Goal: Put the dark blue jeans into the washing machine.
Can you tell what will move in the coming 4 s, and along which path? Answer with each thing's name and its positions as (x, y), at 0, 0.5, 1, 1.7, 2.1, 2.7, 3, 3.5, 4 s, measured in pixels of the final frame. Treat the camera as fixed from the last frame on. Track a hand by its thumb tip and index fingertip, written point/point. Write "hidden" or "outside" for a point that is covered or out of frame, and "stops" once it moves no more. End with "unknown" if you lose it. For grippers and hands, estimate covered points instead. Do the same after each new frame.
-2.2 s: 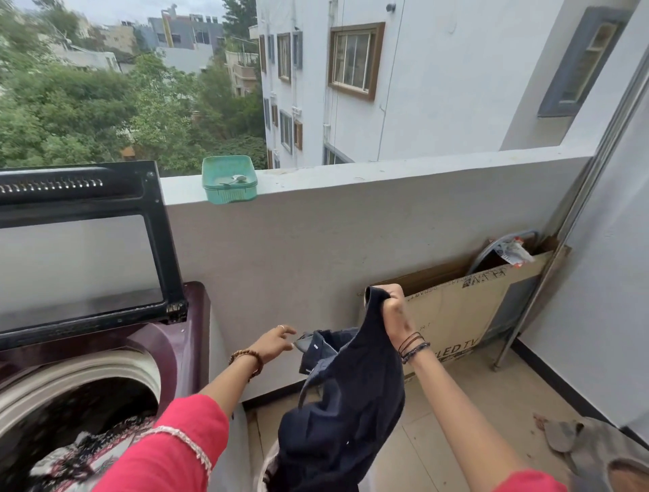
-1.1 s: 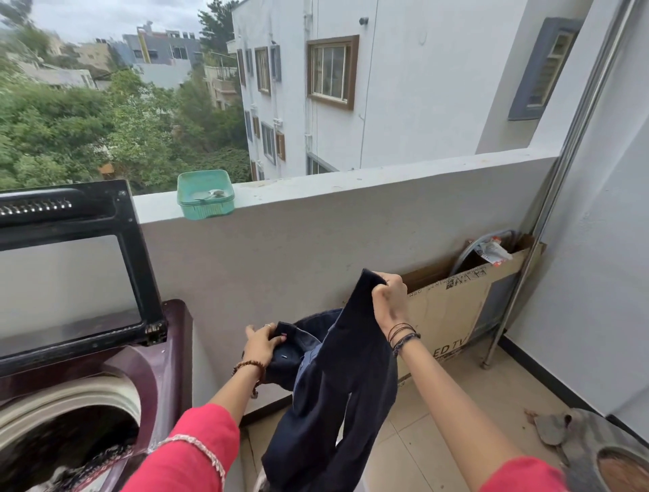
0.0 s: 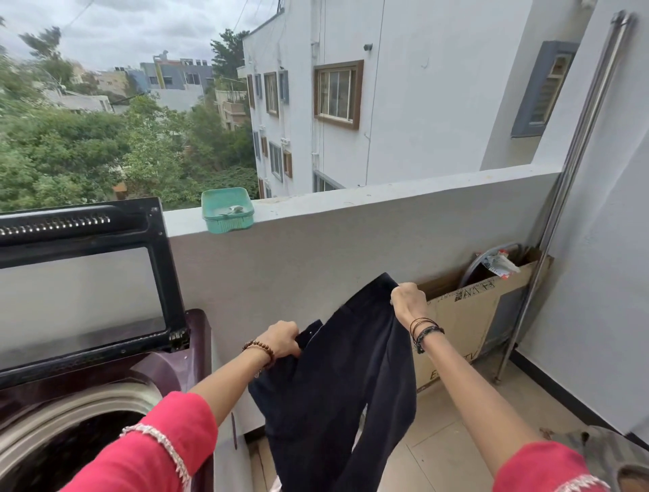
dark blue jeans: (337, 380) (323, 331) (320, 337) (235, 258) (65, 171) outside outside outside outside
left hand: (300, 353)/(289, 345) (296, 257)/(283, 261) (296, 231)/(273, 238) (184, 93)/(183, 108) outside unknown
right hand: (398, 300)/(394, 306) (405, 243)/(412, 255) (392, 210)/(396, 221) (274, 86)/(274, 99) outside unknown

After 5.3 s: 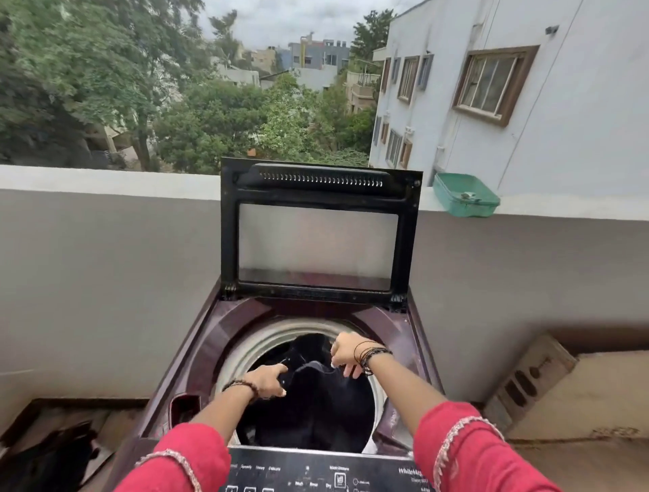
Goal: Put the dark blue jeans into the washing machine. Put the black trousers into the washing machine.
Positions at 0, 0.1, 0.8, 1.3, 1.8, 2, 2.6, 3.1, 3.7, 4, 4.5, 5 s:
dark blue jeans: (314, 404) (312, 390) (312, 390) (312, 390) hidden hidden hidden hidden hidden hidden hidden hidden
black trousers: hidden hidden outside outside outside outside outside outside (507, 491) (521, 455) (573, 438) (567, 425)
left hand: (282, 393)/(285, 371) (287, 383)/(289, 386) (469, 371)/(473, 386) (511, 447)/(504, 448) outside outside outside/(458, 477) outside (510, 430)/(513, 438) (510, 376)/(512, 373) (556, 364)/(521, 346) (532, 313)/(514, 305)
right hand: (337, 366)/(339, 368) (336, 365)/(336, 373) (486, 389)/(488, 400) (576, 477)/(566, 486) outside outside outside outside outside (568, 469)/(566, 471) outside outside

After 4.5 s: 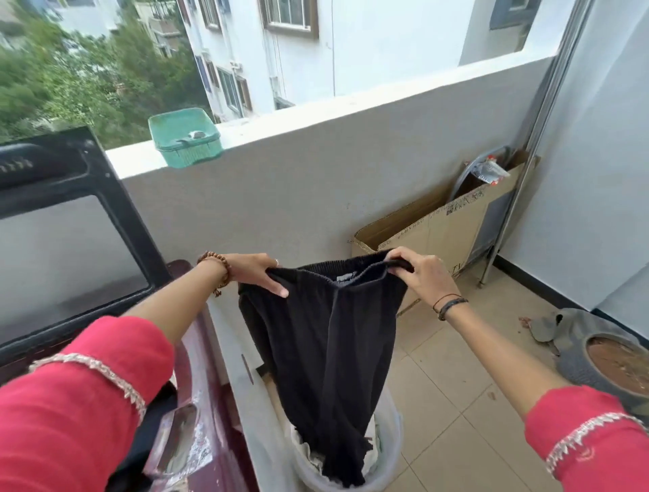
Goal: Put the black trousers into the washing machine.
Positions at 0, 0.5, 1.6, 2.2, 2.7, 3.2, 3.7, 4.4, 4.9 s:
black trousers: (327, 355) (311, 350) (20, 167) outside outside hidden outside outside outside
left hand: (293, 295)/(277, 285) (260, 252)/(249, 249) outside unknown
right hand: (389, 268)/(388, 256) (370, 239)/(379, 254) outside unknown

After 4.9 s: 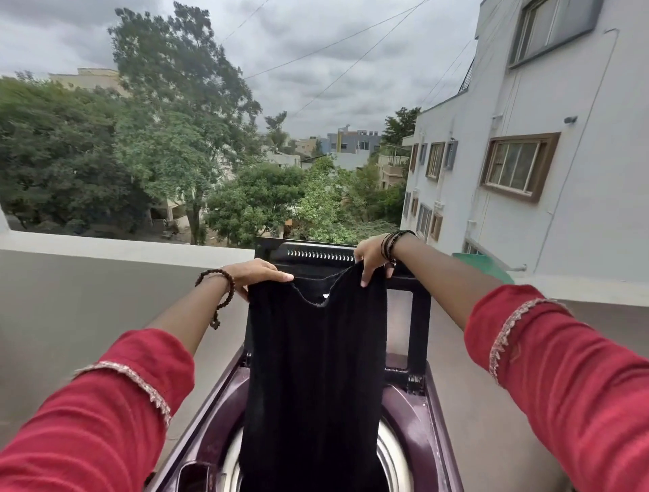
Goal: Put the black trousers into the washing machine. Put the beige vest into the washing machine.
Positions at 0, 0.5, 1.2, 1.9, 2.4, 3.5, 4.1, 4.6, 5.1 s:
black trousers: (316, 380) (309, 434) (329, 478) stops
left hand: (292, 276)/(280, 287) (286, 354)/(281, 357) (312, 460)/(317, 465) outside outside outside outside outside outside
right hand: (363, 287)/(361, 265) (354, 342)/(368, 336) (347, 446)/(349, 449) outside outside outside outside outside outside

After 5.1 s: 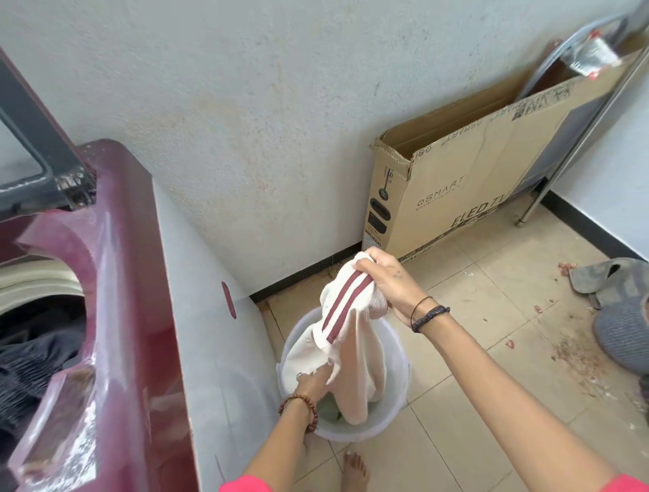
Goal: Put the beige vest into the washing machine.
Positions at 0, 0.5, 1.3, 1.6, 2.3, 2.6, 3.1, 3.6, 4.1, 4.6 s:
beige vest with maroon stripes: (343, 340) (340, 338) (336, 364) (338, 356) (352, 366) (362, 359) (358, 336) (355, 325) (343, 335) (317, 390)
left hand: (329, 366)/(310, 375) (241, 298)/(240, 298) (345, 282)/(350, 278) (332, 295)/(342, 293) (323, 319)/(308, 285) (320, 322)/(298, 312) (303, 290)/(315, 298) (315, 251)/(306, 239) (261, 237)/(252, 245) (255, 171)/(259, 188)
right hand: (353, 263)/(359, 268) (417, 271)/(433, 275) (345, 303)/(343, 279) (349, 301)/(345, 282) (367, 286)/(361, 301) (373, 273)/(372, 277) (396, 261)/(395, 275) (408, 233)/(398, 241) (436, 217)/(448, 245) (434, 169)/(423, 186)

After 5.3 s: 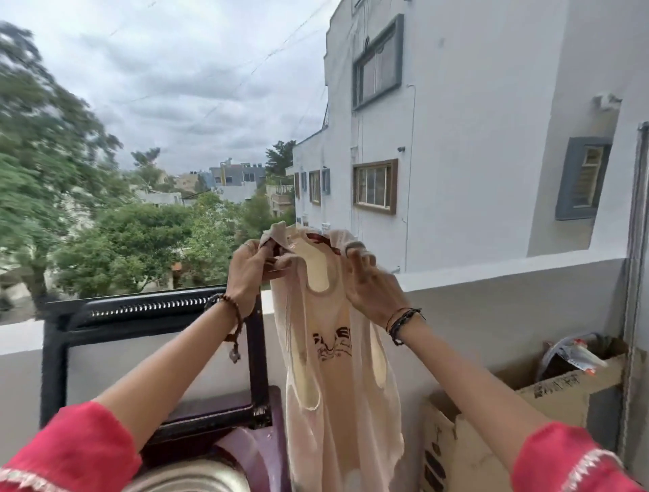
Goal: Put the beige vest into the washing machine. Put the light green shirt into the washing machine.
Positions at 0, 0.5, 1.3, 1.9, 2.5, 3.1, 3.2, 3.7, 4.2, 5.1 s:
beige vest with maroon stripes: (335, 360) (233, 250) (92, 288) (25, 439) outside outside outside hidden hidden hidden
left hand: (273, 243)/(275, 249) (181, 143)/(179, 130) (47, 139)/(45, 129) (78, 322)/(75, 321) (111, 468)/(104, 468) outside outside outside outside outside
right hand: (355, 279)/(347, 257) (250, 181)/(233, 148) (141, 172)/(120, 135) (113, 304)/(133, 309) (140, 441)/(152, 434) outside (205, 480)/(203, 491) outside outside outside

